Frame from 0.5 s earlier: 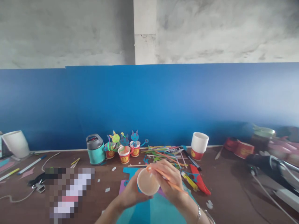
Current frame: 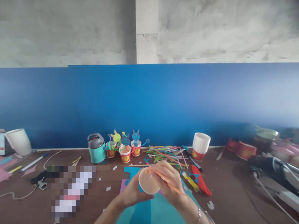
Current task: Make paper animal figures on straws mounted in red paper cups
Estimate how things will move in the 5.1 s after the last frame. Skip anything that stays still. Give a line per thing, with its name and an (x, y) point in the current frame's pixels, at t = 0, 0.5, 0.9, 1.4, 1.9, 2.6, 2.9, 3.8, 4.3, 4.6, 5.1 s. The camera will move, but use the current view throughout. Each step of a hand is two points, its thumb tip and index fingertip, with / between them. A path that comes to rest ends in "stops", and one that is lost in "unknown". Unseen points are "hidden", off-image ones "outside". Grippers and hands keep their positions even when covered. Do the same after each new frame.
red paper cup: (149, 181) (148, 178) (148, 176) (149, 180) (151, 183) (151, 186) (152, 186) (150, 186) (150, 189) (158, 197) (158, 198)
orange bendy straw: (164, 179) (157, 177) (155, 174) (161, 174) hidden hidden hidden hidden hidden hidden (167, 204)
left hand: (155, 199)/(153, 167) (155, 192)/(152, 166) (154, 190)/(152, 164) (155, 193)/(154, 170) (157, 196)/(156, 174) (160, 202)/(157, 178) (160, 203)/(157, 179) (157, 202)/(154, 178) (161, 205)/(156, 179) (162, 215)/(161, 184) (163, 221)/(163, 191)
right hand: (155, 175)/(149, 170) (149, 175)/(142, 175) (150, 171)/(145, 172) (154, 172)/(151, 176) (156, 177)/(156, 186) (155, 177)/(159, 189) (155, 178)/(160, 189) (157, 184)/(155, 190) (155, 180)/(154, 189) (154, 176)/(153, 181) (154, 171)/(154, 180)

